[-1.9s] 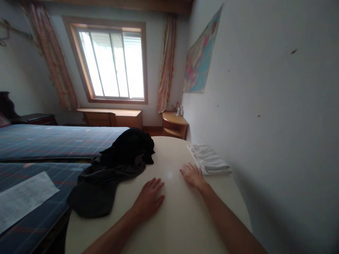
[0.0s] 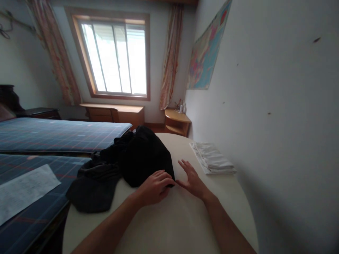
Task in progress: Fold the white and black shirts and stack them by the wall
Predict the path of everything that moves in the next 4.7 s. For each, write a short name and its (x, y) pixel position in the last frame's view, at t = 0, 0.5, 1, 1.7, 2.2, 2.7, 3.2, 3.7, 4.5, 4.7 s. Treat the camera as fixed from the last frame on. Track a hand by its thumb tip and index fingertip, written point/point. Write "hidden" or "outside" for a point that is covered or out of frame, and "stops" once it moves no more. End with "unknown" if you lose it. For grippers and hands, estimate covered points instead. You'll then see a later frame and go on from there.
black T-shirt with pink lettering: (147, 158) (150, 159) (150, 162) (162, 168) (171, 187) (183, 198) (179, 196) (168, 171) (165, 169) (167, 176)
left hand: (167, 187)/(174, 182) (141, 163)/(141, 157) (134, 157)/(131, 151) (164, 186)/(169, 186) (161, 179)/(165, 170) (176, 211)/(176, 198) (169, 189)/(161, 164) (137, 154)/(137, 154) (134, 155)/(132, 150) (155, 170)/(153, 157)
right hand: (178, 180)/(178, 162) (175, 188)/(170, 183) (169, 198)/(170, 190) (172, 190)/(169, 168) (182, 171)/(178, 174) (196, 165)/(195, 168) (201, 159)/(193, 167) (203, 159)/(209, 154) (202, 166)/(201, 156) (188, 174)/(182, 168)

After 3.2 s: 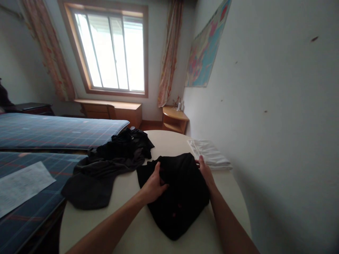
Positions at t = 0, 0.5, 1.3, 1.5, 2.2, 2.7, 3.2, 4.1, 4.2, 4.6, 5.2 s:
black T-shirt with pink lettering: (177, 192) (166, 167) (163, 166) (166, 173) (165, 165) (165, 161) (166, 165) (165, 164) (163, 164) (166, 163) (161, 165)
left hand: (168, 186)/(159, 161) (135, 151)/(135, 151) (133, 152)/(130, 146) (153, 166)/(152, 154) (145, 159)/(144, 147) (148, 161)/(148, 160) (143, 158)/(143, 154) (134, 150)/(133, 151) (131, 149)/(129, 149) (121, 149)/(121, 149) (127, 152)/(125, 145)
right hand: (199, 155)/(191, 163) (201, 155)/(207, 151) (200, 162)/(199, 153) (186, 170)/(181, 165) (192, 167)/(192, 156) (187, 165)/(187, 165) (188, 164)/(191, 154) (190, 166)/(195, 151) (191, 167)/(195, 154) (214, 159)/(215, 151) (184, 167)/(187, 161)

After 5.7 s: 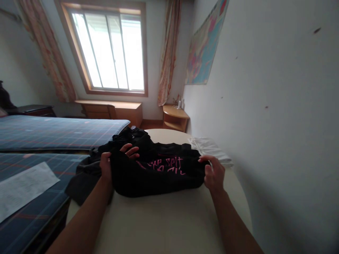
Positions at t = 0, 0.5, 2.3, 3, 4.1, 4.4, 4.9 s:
black T-shirt with pink lettering: (160, 171) (160, 188) (168, 169) (172, 171) (167, 177) (171, 177) (166, 188)
left hand: (111, 149)/(130, 144) (152, 178)/(153, 162) (130, 180)/(129, 165) (128, 166)/(128, 152) (126, 174)/(126, 169) (137, 197)/(141, 198) (147, 190)/(152, 185)
right hand: (206, 164)/(200, 161) (177, 182)/(176, 168) (229, 175)/(225, 166) (230, 174)/(227, 171) (213, 202)/(209, 199) (207, 201)/(201, 203) (201, 225)/(190, 216)

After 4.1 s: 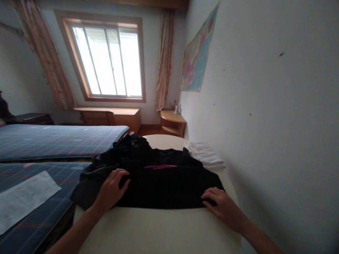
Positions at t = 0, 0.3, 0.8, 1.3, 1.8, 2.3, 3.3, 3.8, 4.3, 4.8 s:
black T-shirt with pink lettering: (164, 181) (168, 180) (164, 190) (164, 196) (164, 199) (163, 196) (166, 188) (165, 187) stops
left hand: (127, 180)/(128, 175) (138, 201)/(141, 202) (147, 193)/(152, 189) (138, 248)/(161, 229) (142, 162)/(142, 150) (141, 150)/(140, 148) (159, 171)/(158, 159) (161, 171)/(161, 164) stops
right hand: (206, 202)/(203, 199) (201, 202)/(196, 204) (194, 222)/(185, 215) (198, 252)/outside (189, 167)/(187, 160) (189, 153)/(193, 154) (186, 162)/(187, 162) (179, 163)/(179, 163) (187, 151)/(187, 151) (189, 145)/(190, 148)

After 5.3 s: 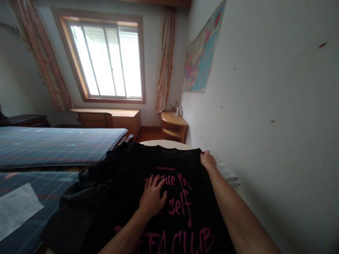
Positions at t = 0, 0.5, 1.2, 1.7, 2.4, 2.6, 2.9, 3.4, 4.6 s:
black T-shirt with pink lettering: (165, 207) (167, 208) (166, 209) (161, 210) (157, 217) (157, 217) (154, 219) (153, 222) (151, 208)
left hand: (164, 192)/(165, 179) (167, 193)/(166, 179) (164, 192)/(167, 181) (164, 191)/(166, 179) (177, 182)/(178, 177) (171, 178)/(175, 170) (166, 181)/(172, 172) (171, 194)/(173, 182) (130, 160)/(131, 156)
right hand: (202, 153)/(204, 154) (205, 166)/(210, 169) (189, 169)/(192, 160) (191, 203)/(192, 200) (190, 237)/(185, 214) (190, 252)/(181, 222) outside/(177, 247) outside (185, 174)/(183, 169)

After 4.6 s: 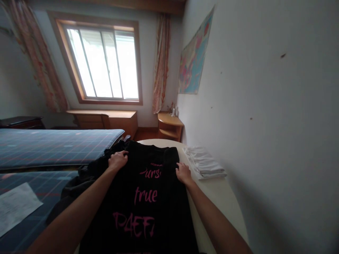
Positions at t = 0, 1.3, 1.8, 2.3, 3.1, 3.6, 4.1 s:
black T-shirt with pink lettering: (147, 199) (153, 203) (151, 216) (149, 224) (149, 220) (148, 214) (150, 210)
left hand: (127, 156)/(127, 153) (189, 236)/(193, 221) outside/(183, 248) (169, 251)/(182, 249) outside outside outside
right hand: (177, 168)/(177, 163) (182, 178)/(179, 174) (188, 208)/(185, 205) outside (193, 235)/(187, 223) (188, 197)/(186, 188) (190, 180)/(184, 176)

